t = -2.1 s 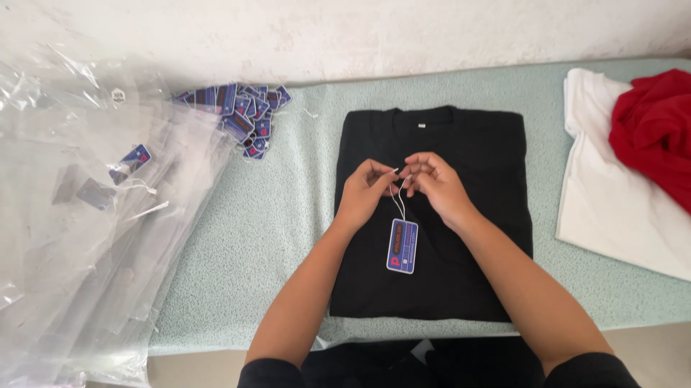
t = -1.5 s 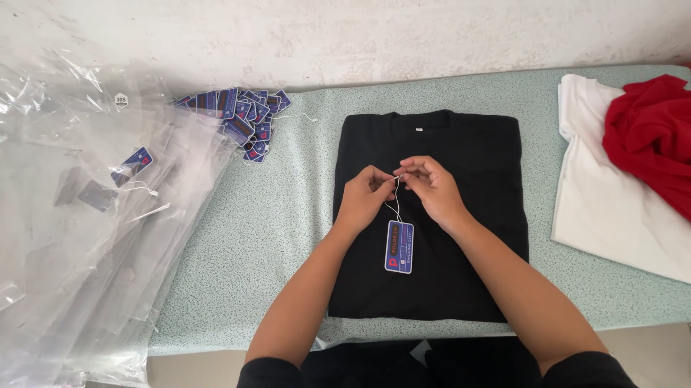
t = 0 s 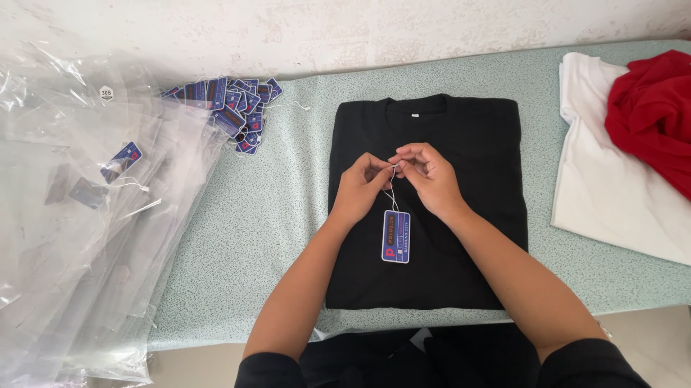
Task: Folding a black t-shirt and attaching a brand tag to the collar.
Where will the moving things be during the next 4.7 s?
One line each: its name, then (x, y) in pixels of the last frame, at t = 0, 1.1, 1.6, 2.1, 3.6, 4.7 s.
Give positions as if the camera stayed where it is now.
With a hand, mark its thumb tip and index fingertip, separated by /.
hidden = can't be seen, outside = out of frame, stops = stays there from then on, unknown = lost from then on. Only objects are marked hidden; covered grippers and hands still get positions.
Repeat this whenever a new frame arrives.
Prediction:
right hand: (401, 163)/(397, 152) (398, 163)/(395, 159) (397, 166)/(393, 167) (401, 163)/(397, 162) (398, 160)/(393, 169) (396, 162)/(397, 176)

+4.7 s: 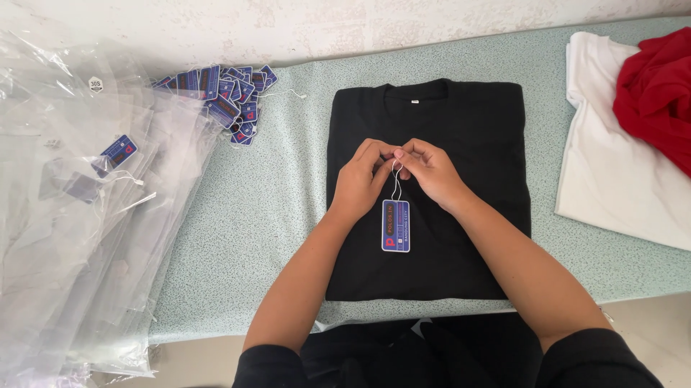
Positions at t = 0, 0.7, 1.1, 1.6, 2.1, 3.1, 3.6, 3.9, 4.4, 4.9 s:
blue brand tag with white string: (396, 225) (395, 226) (395, 225) (394, 217) (401, 211) (415, 214) (414, 213) (412, 207) (414, 198) (415, 197)
left hand: (396, 161)/(392, 159) (398, 160)/(393, 157) (396, 160)/(395, 152) (394, 156)/(394, 154) (403, 167)/(400, 155) (407, 171)/(402, 148) (403, 170)/(400, 168) (385, 151)/(385, 152) (387, 152)/(388, 148) (388, 153)/(392, 152)
right hand: (396, 151)/(397, 165) (396, 149)/(396, 163) (398, 147)/(397, 162) (398, 148)/(396, 162) (419, 132)/(418, 132) (429, 138)/(415, 120) (421, 151)/(419, 147) (408, 153)/(404, 156) (402, 156)/(399, 154) (399, 164)/(399, 162)

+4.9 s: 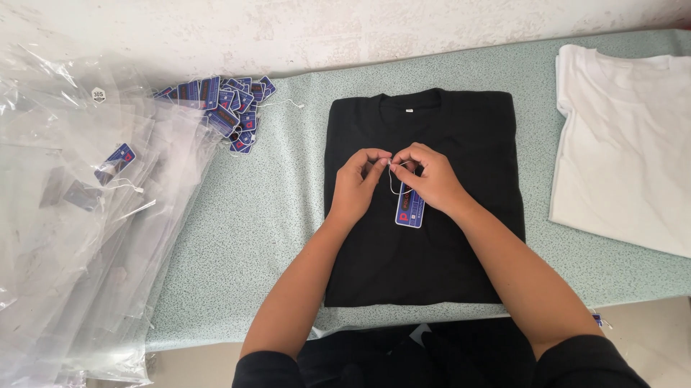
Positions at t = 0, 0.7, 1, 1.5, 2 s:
left hand: (383, 160)/(387, 158) (385, 164)/(387, 152) (384, 166)/(388, 155) (407, 201)/(398, 174) (405, 203)/(396, 173)
right hand: (394, 170)/(394, 168) (387, 169)/(384, 162) (385, 170)/(382, 164) (423, 133)/(420, 127) (413, 134)/(411, 131)

